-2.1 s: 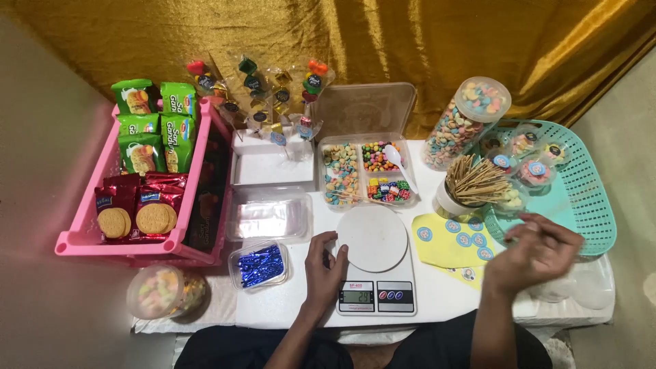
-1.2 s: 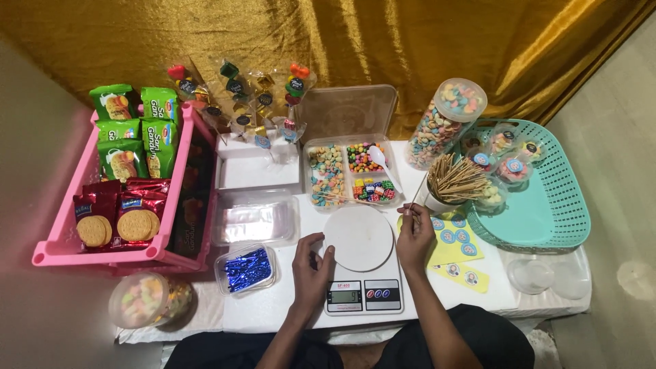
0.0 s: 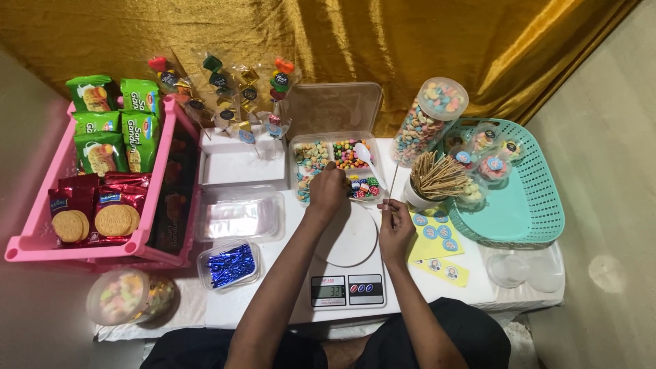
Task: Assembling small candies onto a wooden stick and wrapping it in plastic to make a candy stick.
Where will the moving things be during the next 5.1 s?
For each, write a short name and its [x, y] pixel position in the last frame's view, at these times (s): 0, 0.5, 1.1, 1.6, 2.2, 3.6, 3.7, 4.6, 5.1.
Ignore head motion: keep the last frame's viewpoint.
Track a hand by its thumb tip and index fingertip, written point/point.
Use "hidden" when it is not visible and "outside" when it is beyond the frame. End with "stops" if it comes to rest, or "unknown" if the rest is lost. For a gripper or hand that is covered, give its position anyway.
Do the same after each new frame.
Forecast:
wooden stick: [392, 190] [391, 187] [387, 189] [363, 212] [325, 261] [327, 263] [326, 262] [321, 264] [319, 265]
left hand: [342, 186]/[343, 183] [327, 188]/[321, 186] [305, 243]/[307, 240] [292, 236]/[297, 236] [288, 233]/[295, 235] [287, 236]/[290, 238] stops
right hand: [387, 207]/[385, 201] [386, 208]/[385, 203] [384, 208]/[381, 206] [368, 219]/[365, 218] [346, 284]/[341, 274] [345, 283]/[342, 274] [345, 283]/[343, 274] [343, 287]/[338, 278] [339, 288]/[335, 278]

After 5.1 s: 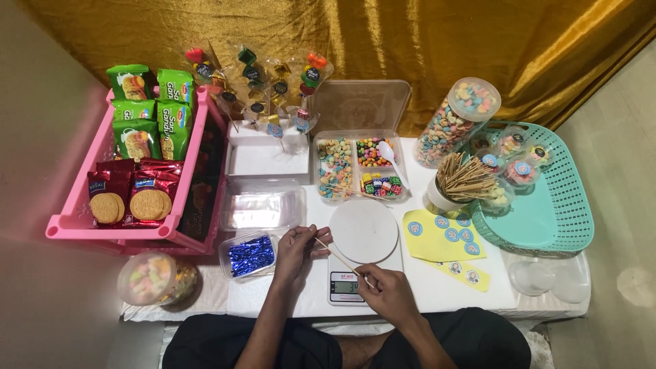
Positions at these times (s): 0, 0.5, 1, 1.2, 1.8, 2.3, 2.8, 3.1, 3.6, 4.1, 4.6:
wooden stick: [341, 259] [342, 258] [343, 258] [343, 258] [335, 259] [336, 261] [338, 261] [335, 258] [337, 248] stops
orange dice candy: hidden hidden hidden hidden [313, 230] [313, 230] [318, 230] [321, 230] [334, 237] [341, 241] [335, 241]
left hand: [311, 228]/[314, 231] [313, 228]/[314, 230] [313, 228]/[314, 230] [316, 230]/[315, 230] [316, 231]/[317, 230] [317, 233]/[316, 235] [323, 234]/[326, 233] [317, 232]/[324, 225] [331, 238]/[342, 236] [345, 248]/[352, 242] [339, 245]/[346, 241]
right hand: [360, 284]/[357, 273] [361, 282]/[358, 272] [361, 282]/[358, 270] [361, 282]/[357, 271] [348, 280]/[346, 270] [348, 281]/[345, 272] [346, 280]/[344, 271] [346, 280]/[344, 272] [349, 277]/[346, 269] stops

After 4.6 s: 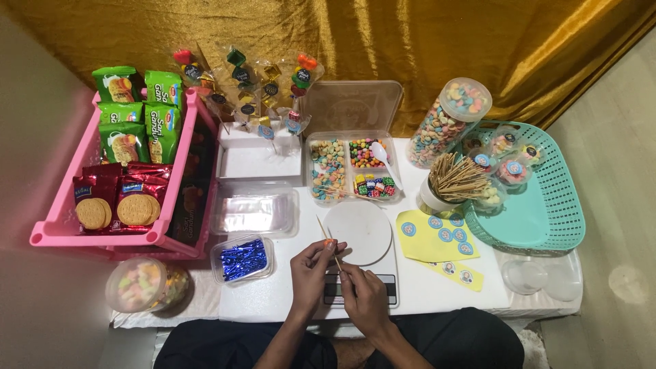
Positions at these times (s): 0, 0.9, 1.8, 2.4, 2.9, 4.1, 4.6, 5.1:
wooden stick: [333, 250] [339, 252] [407, 221] [408, 216] [383, 227] [322, 260] stops
orange dice candy: [328, 243] [333, 238] [407, 204] [406, 201] [379, 210] [314, 254] stops
orange dice candy: hidden hidden hidden hidden [325, 211] [293, 226] stops
left hand: [333, 248]/[339, 243] [333, 247]/[338, 235] [376, 186]/[379, 185] [380, 184]/[380, 181] [330, 219]/[324, 211] [285, 227]/[288, 230] [283, 225]/[288, 235] [286, 225]/[291, 236]
right hand: [343, 277]/[340, 270] [348, 275]/[344, 268] [410, 241]/[400, 236] [410, 238]/[399, 233] [385, 247]/[380, 241] [340, 282]/[336, 277] stops

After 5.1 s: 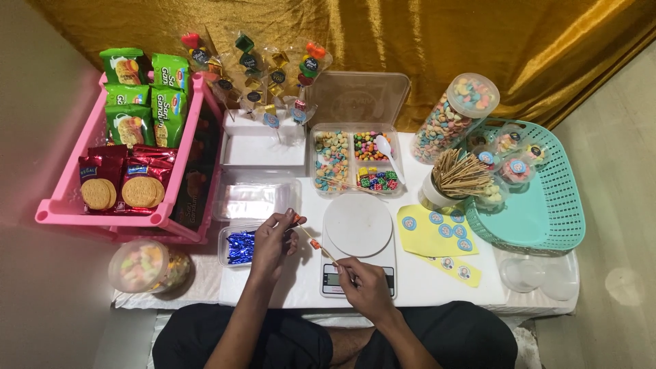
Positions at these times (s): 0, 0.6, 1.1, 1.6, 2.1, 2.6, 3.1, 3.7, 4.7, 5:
orange dice candy: [315, 245] [314, 246] [316, 246] [317, 246] [318, 246] [320, 245] [321, 243] [322, 240] [322, 233] [321, 232]
orange dice candy: [296, 218] [296, 219] [297, 220] [298, 221] [301, 223] [304, 225] [309, 227] [314, 229] stops
left hand: [290, 212]/[294, 223] [289, 211]/[293, 224] [291, 213]/[296, 225] [292, 214]/[297, 224] [293, 215]/[298, 226] [300, 220]/[300, 224] [306, 223]/[305, 223] [314, 228]/[315, 228] [330, 240]/[331, 241] [329, 239]/[328, 231]

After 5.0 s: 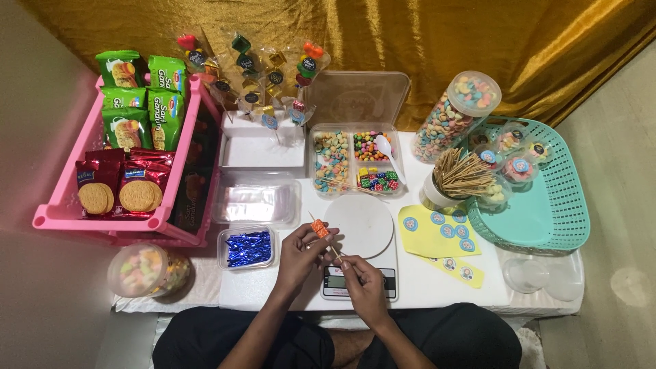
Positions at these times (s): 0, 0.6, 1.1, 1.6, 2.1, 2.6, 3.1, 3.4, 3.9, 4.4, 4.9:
wooden stick: [331, 246] [332, 244] [386, 217] [412, 208] [409, 211] [339, 239] [335, 244] stops
orange dice candy: [322, 233] [326, 233] [382, 204] [408, 196] [405, 198] [331, 230] [327, 235] [324, 237] [321, 239] [322, 237] [326, 236]
orange dice candy: [318, 225] [320, 224] [378, 195] [406, 187] [403, 189] [324, 224] [320, 228] [317, 230] [314, 233] [316, 232] [319, 229]
red dice candy: hidden hidden hidden hidden hidden [297, 211] [302, 215] [300, 216] [302, 216] [303, 216] [310, 219]
left hand: [329, 239]/[329, 231] [321, 231]/[331, 230] [346, 220]/[349, 215] [386, 170]/[389, 170] [387, 178]/[390, 170] [292, 208]/[301, 212] [295, 211]/[305, 217] [293, 208]/[304, 225] [296, 210]/[304, 223] [298, 210]/[302, 225] [312, 220]/[311, 217]
right hand: [343, 265]/[333, 261] [344, 265]/[334, 263] [395, 242]/[384, 237] [418, 236]/[406, 231] [416, 238]/[404, 232] [357, 259]/[348, 258] [351, 263]/[342, 264] stops

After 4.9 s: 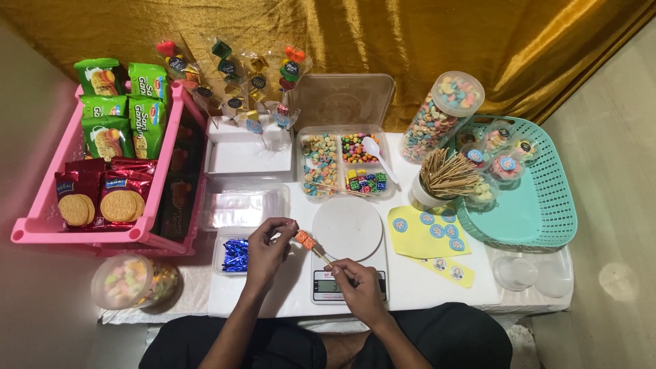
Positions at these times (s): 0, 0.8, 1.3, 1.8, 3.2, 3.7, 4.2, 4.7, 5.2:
wooden stick: [318, 252] [317, 253] [319, 252] [316, 254] [317, 253] [315, 253] [324, 247] [327, 244] [327, 242]
orange dice candy: [310, 243] [309, 242] [310, 241] [308, 243] [306, 240] [304, 238] [314, 234] [317, 231] [317, 229]
orange dice candy: [302, 237] [303, 236] [306, 233] [301, 235] [300, 233] [298, 232] [307, 227] [312, 222] [312, 222]
red dice candy: [293, 227] [294, 225] [298, 223] [295, 227] [293, 225] [292, 224] [301, 218] [305, 214] [305, 213]
left hand: [295, 228]/[295, 225] [297, 229]/[302, 228] [302, 237]/[299, 224] [304, 238]/[305, 232] [308, 239]/[311, 228] [313, 243]/[317, 240] [268, 220]/[270, 210] [262, 212]/[256, 186] [244, 169]/[251, 179]
right hand: [335, 270]/[325, 271] [328, 272]/[322, 269] [330, 271]/[323, 266] [327, 274]/[321, 268] [329, 274]/[322, 267] [328, 273]/[322, 268] [334, 268]/[327, 262] [338, 263]/[330, 257] [339, 262]/[331, 256]

